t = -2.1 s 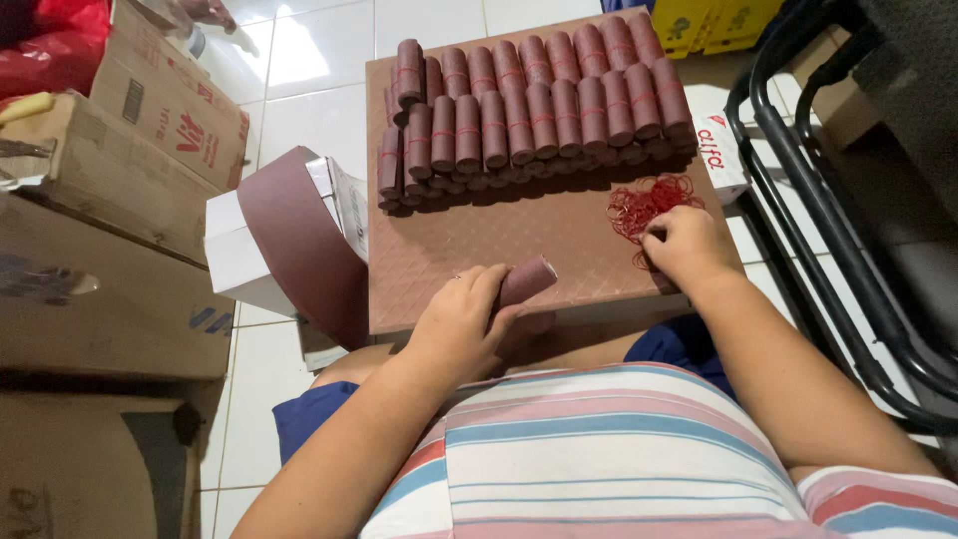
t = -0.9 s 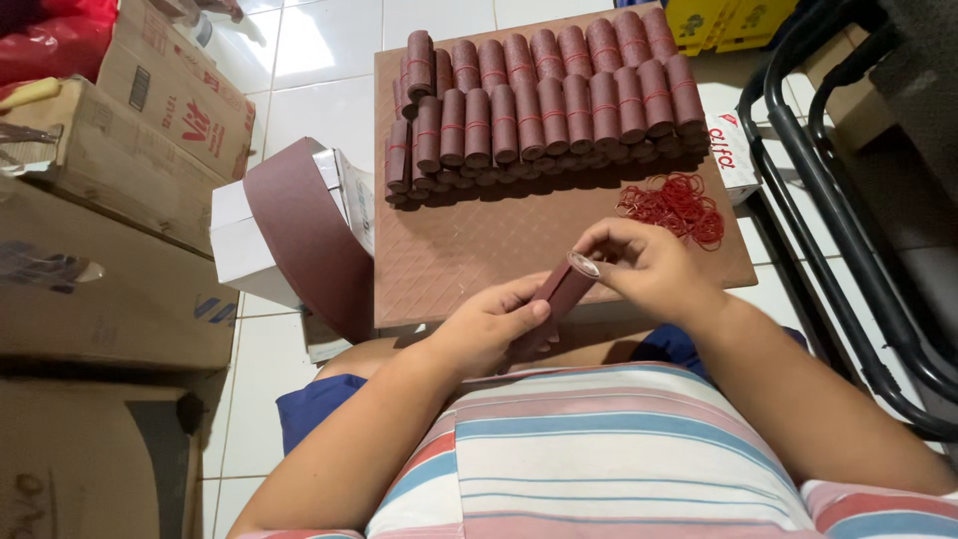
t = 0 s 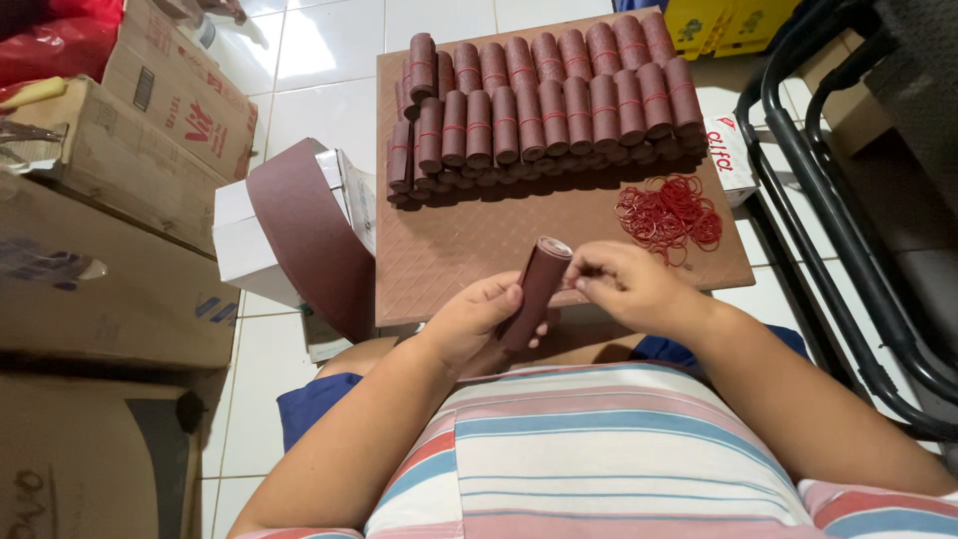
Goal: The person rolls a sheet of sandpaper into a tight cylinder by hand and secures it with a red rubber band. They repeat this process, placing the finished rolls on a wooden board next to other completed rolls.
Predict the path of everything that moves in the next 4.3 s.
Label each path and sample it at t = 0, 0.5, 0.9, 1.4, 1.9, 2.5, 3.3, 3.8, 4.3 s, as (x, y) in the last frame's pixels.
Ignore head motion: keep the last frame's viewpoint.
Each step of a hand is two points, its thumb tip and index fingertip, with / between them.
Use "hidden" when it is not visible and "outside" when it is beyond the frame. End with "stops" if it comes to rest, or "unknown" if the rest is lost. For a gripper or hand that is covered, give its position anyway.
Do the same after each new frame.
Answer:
rolled maroon sandpaper cylinder: (534, 292) (538, 296) (553, 292) (515, 266) (500, 257) (544, 296) (552, 303) stops
red rubber band: (569, 281) (580, 260) (542, 293) (545, 284) (524, 306) (561, 286) (565, 297) (548, 300) (547, 305)
left hand: (528, 286)/(553, 288) (531, 297)/(554, 288) (555, 318)/(548, 273) (520, 288)/(516, 249) (493, 253)/(506, 244) (553, 318)/(537, 275) (553, 319)/(542, 279) (554, 324)/(540, 281) (546, 327)/(539, 271)
right hand: (577, 284)/(577, 285) (598, 269)/(581, 240) (534, 330)/(531, 265) (570, 283)/(562, 290) (545, 363)/(571, 356) (585, 266)/(605, 195) (541, 340)/(547, 272) (551, 324)/(553, 288) (537, 327)/(541, 289)

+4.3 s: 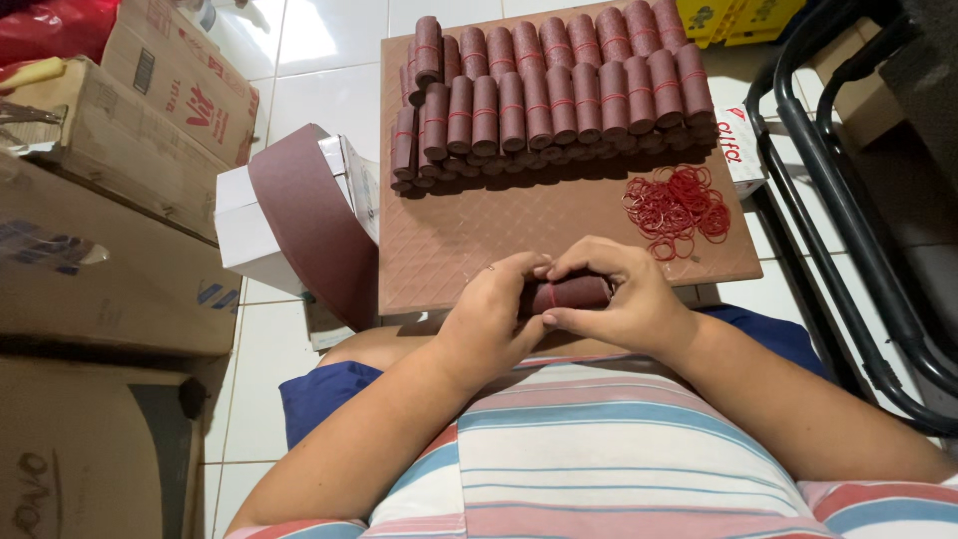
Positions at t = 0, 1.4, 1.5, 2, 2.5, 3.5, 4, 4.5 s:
rolled maroon sandpaper cylinder: (563, 295) (400, 122) (398, 122) (410, 121) (408, 117) (409, 119) (394, 124) (394, 124)
red rubber band: (552, 295) (400, 119) (398, 119) (410, 123) (408, 118) (409, 116) (393, 117) (393, 117)
left hand: (551, 317)/(545, 260) (411, 135)/(391, 133) (409, 133)/(387, 131) (399, 138)/(387, 128) (403, 131)/(389, 126) (410, 145)/(386, 137) (410, 173)/(389, 159) (318, 233)/(324, 231)
right hand: (542, 317)/(547, 279) (602, 223)/(612, 199) (605, 221)/(614, 199) (602, 222)/(606, 202) (601, 219)/(604, 201) (656, 127)/(679, 96) (631, 133)/(635, 122) (371, 217)/(367, 215)

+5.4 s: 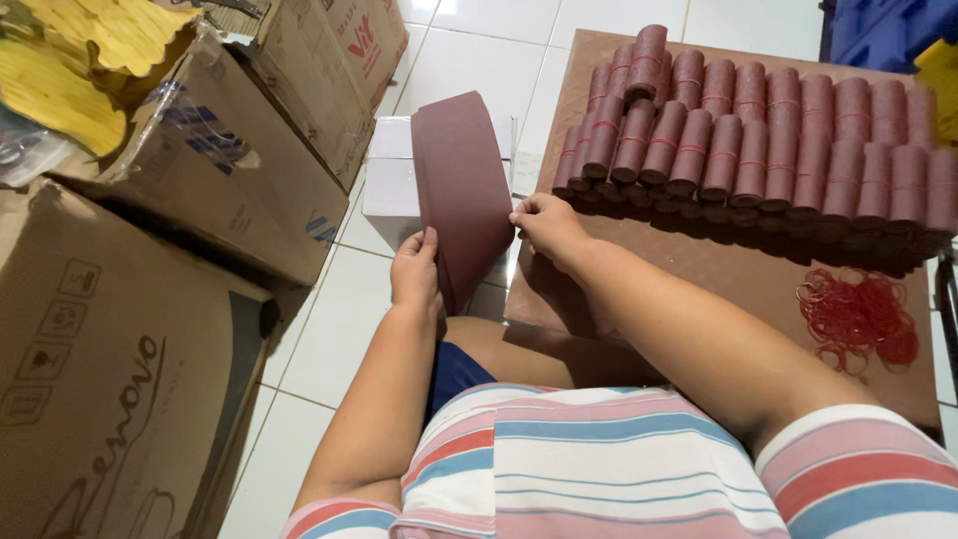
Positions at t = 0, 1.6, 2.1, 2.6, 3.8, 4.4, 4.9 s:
long maroon sandpaper strip: (464, 187) hidden (798, 53) outside (781, 159) (814, 179) (825, 183)
left hand: (432, 226)/(439, 231) (437, 221)/(436, 227) (439, 166)/(464, 166) (630, 367)/(652, 313) (745, 412)/(722, 391) (828, 425)/(851, 391) (819, 434)/(819, 425)

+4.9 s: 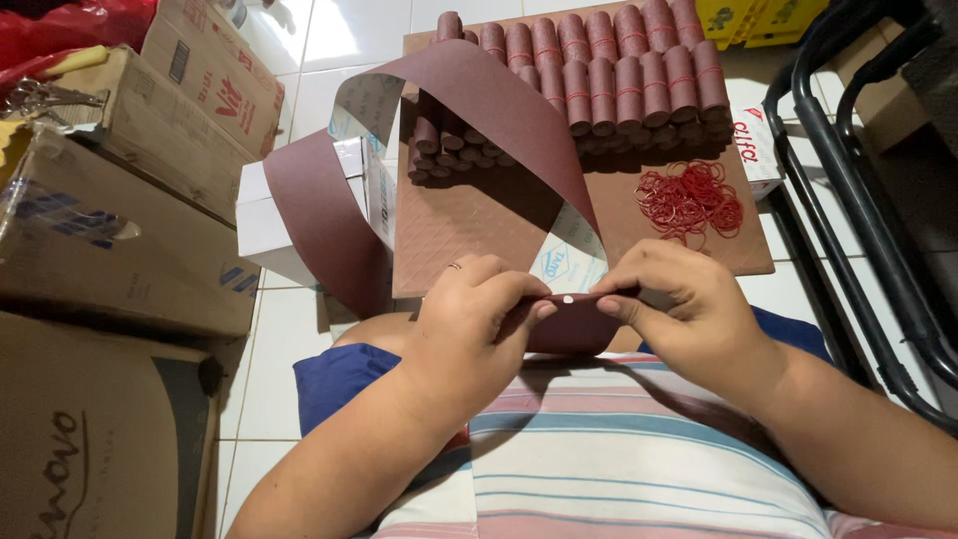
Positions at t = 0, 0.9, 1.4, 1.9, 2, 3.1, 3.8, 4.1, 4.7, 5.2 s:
left hand: (550, 301)/(544, 293) (560, 328)/(566, 327) (567, 333)/(572, 309) (532, 337)/(539, 341) (535, 335)/(541, 336) (531, 297)/(538, 297) (539, 305)/(535, 303) (545, 303)/(547, 294) (541, 299)/(547, 289) (536, 277)/(524, 278)
right hand: (595, 297)/(591, 289) (590, 329)/(586, 321) (582, 335)/(577, 316) (584, 338)/(574, 328) (585, 338)/(576, 320) (583, 294)/(580, 279) (574, 301)/(569, 298) (573, 301)/(571, 292) (574, 299)/(578, 276) (581, 305)/(597, 223)

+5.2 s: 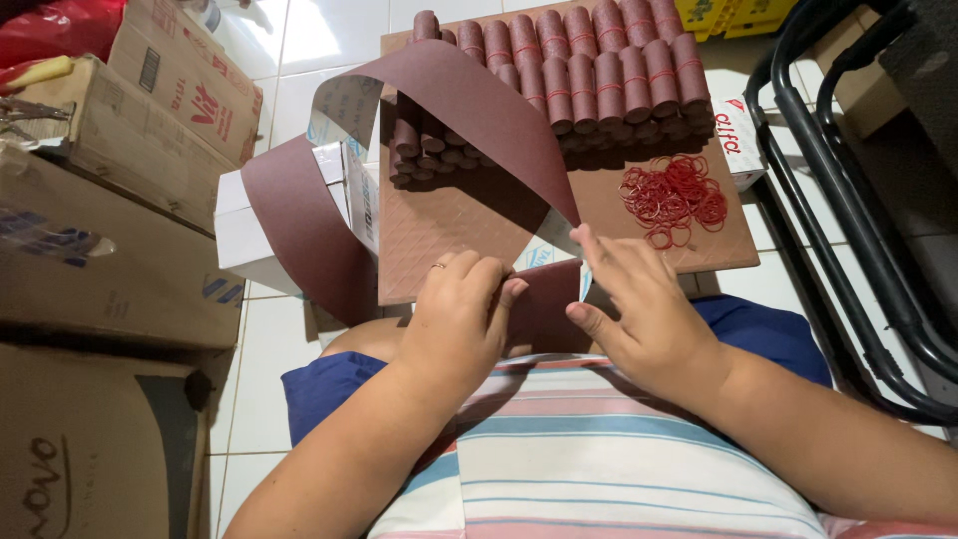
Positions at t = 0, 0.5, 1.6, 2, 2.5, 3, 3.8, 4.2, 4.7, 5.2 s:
long maroon sandpaper strip: (482, 105) (481, 106) (482, 108) (483, 112) (486, 111) (511, 146) (511, 142) stops
left hand: (520, 280)/(508, 281) (525, 289)/(511, 285) (530, 286)/(519, 285) (535, 295)/(529, 278) (516, 271)/(514, 257) (513, 274)/(508, 263) (535, 280)/(522, 272) (530, 269)/(525, 258) stops
right hand: (567, 306)/(580, 223) (561, 297)/(557, 248) (564, 284)/(570, 271) (574, 284)/(580, 264) (587, 269)/(597, 211) (579, 279)/(587, 228) (576, 267)/(578, 273) (571, 268)/(573, 245) (584, 259)/(587, 255) (588, 254)/(589, 248)

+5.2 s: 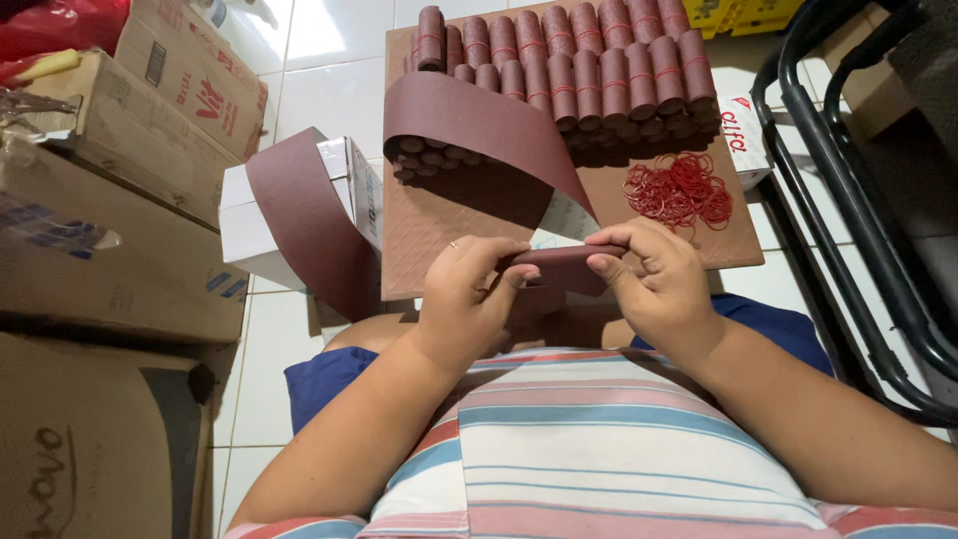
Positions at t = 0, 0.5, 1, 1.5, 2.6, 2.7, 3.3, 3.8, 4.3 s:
long maroon sandpaper strip: (521, 138) (524, 138) (525, 139) (527, 139) (547, 240) (548, 244) (541, 233) (544, 144) (559, 162)
left hand: (536, 264)/(525, 247) (532, 264)/(523, 242) (524, 259)/(524, 244) (487, 240)/(495, 227) (493, 261)/(495, 257) (491, 262)/(494, 257) (491, 262)/(494, 259) (482, 275)/(485, 269) (488, 268)/(491, 263)
right hand: (590, 249)/(591, 243) (586, 252)/(589, 242) (583, 254)/(592, 251) (574, 280)/(598, 199) (473, 177)/(472, 148) (456, 189)/(445, 159) (440, 126)/(434, 82) outside outside/(643, 10)

